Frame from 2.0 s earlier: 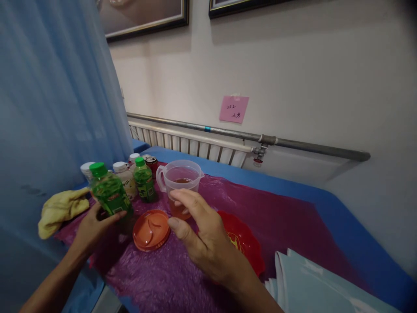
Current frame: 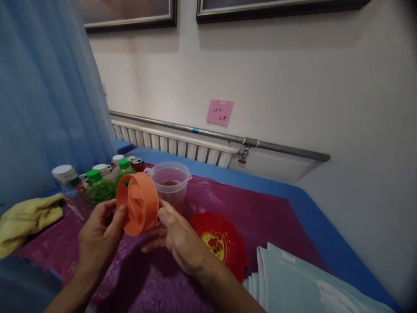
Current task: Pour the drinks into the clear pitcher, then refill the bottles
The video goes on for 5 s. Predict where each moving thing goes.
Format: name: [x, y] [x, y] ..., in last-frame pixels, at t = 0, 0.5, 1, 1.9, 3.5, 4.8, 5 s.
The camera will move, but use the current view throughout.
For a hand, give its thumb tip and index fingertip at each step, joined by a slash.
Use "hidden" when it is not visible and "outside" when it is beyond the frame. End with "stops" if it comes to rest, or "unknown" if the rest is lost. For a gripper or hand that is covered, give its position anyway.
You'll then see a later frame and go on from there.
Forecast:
orange pitcher lid: [137, 204] [194, 187] [206, 184] [179, 169] [190, 177] [185, 181] [185, 182]
right hand: [156, 211]/[142, 199] [167, 211]/[171, 181] [170, 213]/[181, 182] [215, 181]/[218, 166] [191, 190]/[199, 170] [168, 202]/[184, 190] [170, 205]/[184, 194]

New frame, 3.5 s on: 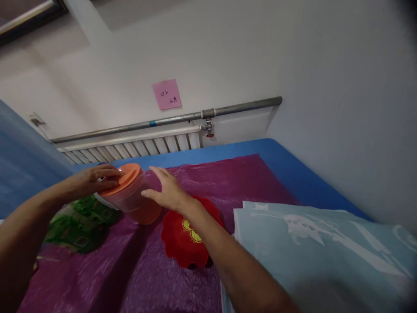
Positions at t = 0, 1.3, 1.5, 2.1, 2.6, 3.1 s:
orange pitcher lid: [121, 179] [117, 187] [116, 188] [119, 188] stops
right hand: [141, 189]/[146, 165] [120, 212]/[138, 191] [123, 213]/[138, 196] [141, 185]/[139, 179] [139, 186]/[143, 183] [140, 185]/[144, 185]

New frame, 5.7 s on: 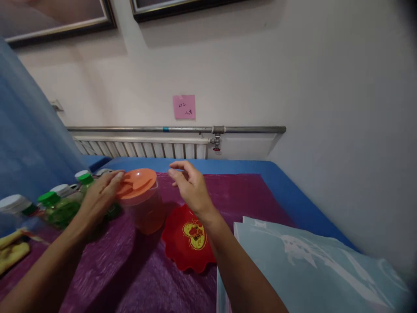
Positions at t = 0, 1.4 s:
left hand: [120, 173]/[125, 174] [73, 171]/[101, 194]
right hand: [170, 170]/[168, 168] [221, 182]/[207, 199]

